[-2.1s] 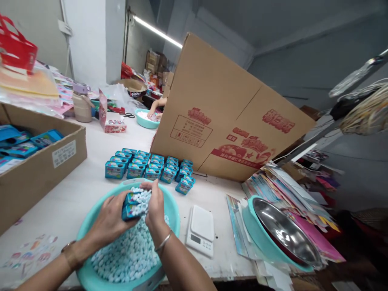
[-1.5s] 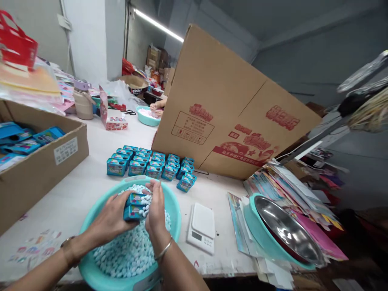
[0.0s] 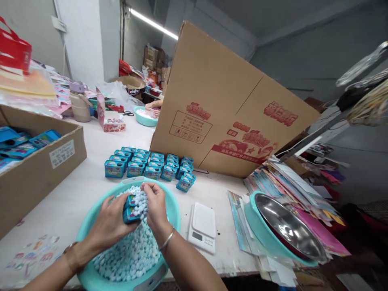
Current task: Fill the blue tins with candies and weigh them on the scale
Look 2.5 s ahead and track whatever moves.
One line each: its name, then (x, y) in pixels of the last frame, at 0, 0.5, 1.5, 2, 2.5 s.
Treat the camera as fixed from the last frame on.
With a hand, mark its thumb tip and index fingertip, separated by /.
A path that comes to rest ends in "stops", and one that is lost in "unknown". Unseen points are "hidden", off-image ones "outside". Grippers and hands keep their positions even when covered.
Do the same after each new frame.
pair of blue candy tins: (130, 209) (130, 210) (125, 218) (127, 215) (130, 212)
left hand: (134, 216)/(132, 197) (131, 221)/(134, 199) (135, 234)/(129, 203) unknown
right hand: (143, 184)/(142, 187) (152, 184)/(147, 190) (166, 193)/(148, 193) (157, 220)/(157, 195) (137, 227)/(130, 186)

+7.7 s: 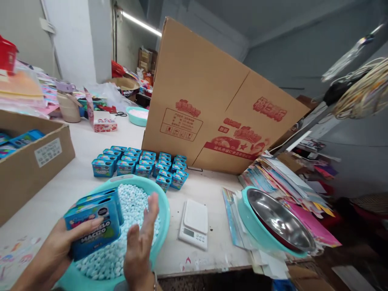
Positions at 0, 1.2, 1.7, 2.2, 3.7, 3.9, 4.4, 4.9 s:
pair of blue candy tins: (95, 223) hidden (119, 202) (120, 199) (116, 210) (118, 203) stops
right hand: (117, 232)/(142, 200) (138, 190)/(137, 196) (137, 181)/(136, 183) (134, 179)/(132, 184) (129, 181)/(131, 185) (132, 180)/(132, 184) (131, 183)/(129, 186) (128, 180)/(127, 184)

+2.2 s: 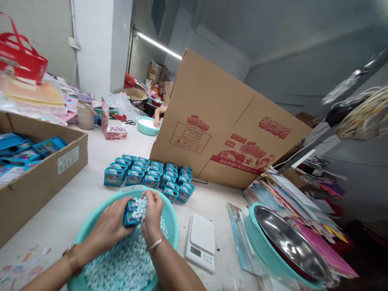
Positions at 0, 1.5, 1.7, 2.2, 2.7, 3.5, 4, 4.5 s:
pair of blue candy tins: (130, 213) (127, 226) (128, 219) (128, 220) (128, 221) (116, 232) (112, 237) (88, 219)
left hand: (128, 225)/(132, 204) (125, 232)/(129, 208) (129, 229)/(133, 208) (132, 227)/(134, 208) (133, 227)/(134, 207) (119, 241)/(122, 211) (115, 253)/(118, 213) (90, 232)/(93, 195)
right hand: (146, 194)/(143, 199) (142, 196)/(143, 200) (146, 195)/(145, 199) (144, 198)/(142, 201) (141, 194)/(140, 199) (155, 192)/(145, 199) (162, 203)/(149, 209) (135, 260)/(135, 235)

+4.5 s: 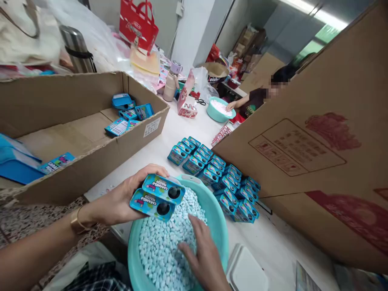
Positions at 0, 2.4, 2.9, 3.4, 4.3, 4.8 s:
pair of blue candy tins: (157, 196) hidden (169, 159) stops
blue candy tin: hidden hidden hidden (154, 199) (170, 214) (181, 225)
blue candy tin: hidden (122, 129) (110, 99) (214, 214) outside (178, 255)
right hand: (177, 244)/(182, 219) (106, 125)/(126, 122) (116, 111)/(105, 88) (214, 224)/(228, 217) outside/(176, 285) (166, 281)/(188, 245)

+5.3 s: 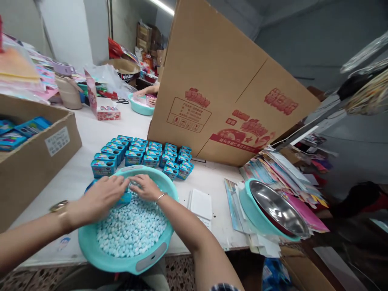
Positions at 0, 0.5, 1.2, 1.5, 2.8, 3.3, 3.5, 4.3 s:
blue candy tin: (123, 195) (133, 198) (135, 187) (133, 182) (133, 206) (135, 184) (134, 180) (134, 188)
blue candy tin: (124, 200) (134, 205) (135, 199) (132, 193) (132, 214) (134, 194) (134, 190) (134, 199)
left hand: (123, 202)/(126, 190) (138, 204)/(139, 199) (143, 199)/(137, 180) (135, 199)/(135, 179) (122, 215)/(136, 201) (135, 196)/(136, 178) (136, 194)/(135, 177) (135, 198)/(138, 182)
right hand: (131, 188)/(129, 182) (139, 183)/(140, 189) (152, 171)/(152, 174) (147, 171)/(146, 172) unknown

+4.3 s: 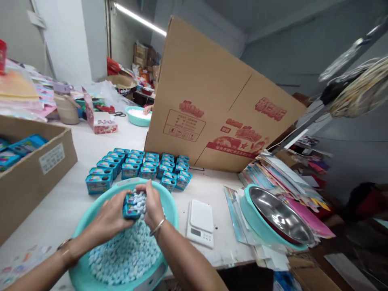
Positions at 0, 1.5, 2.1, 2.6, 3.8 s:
blue candy tin: (132, 200) (118, 204) (132, 205) hidden (74, 207)
blue candy tin: (131, 211) (110, 219) (131, 217) hidden (59, 230)
left hand: (132, 210)/(135, 193) (116, 227)/(120, 195) (132, 222)/(130, 198) unknown
right hand: (152, 170)/(138, 186) (123, 255)/(126, 242) (151, 189)/(155, 190) (150, 182)/(146, 187) (153, 201)/(154, 207)

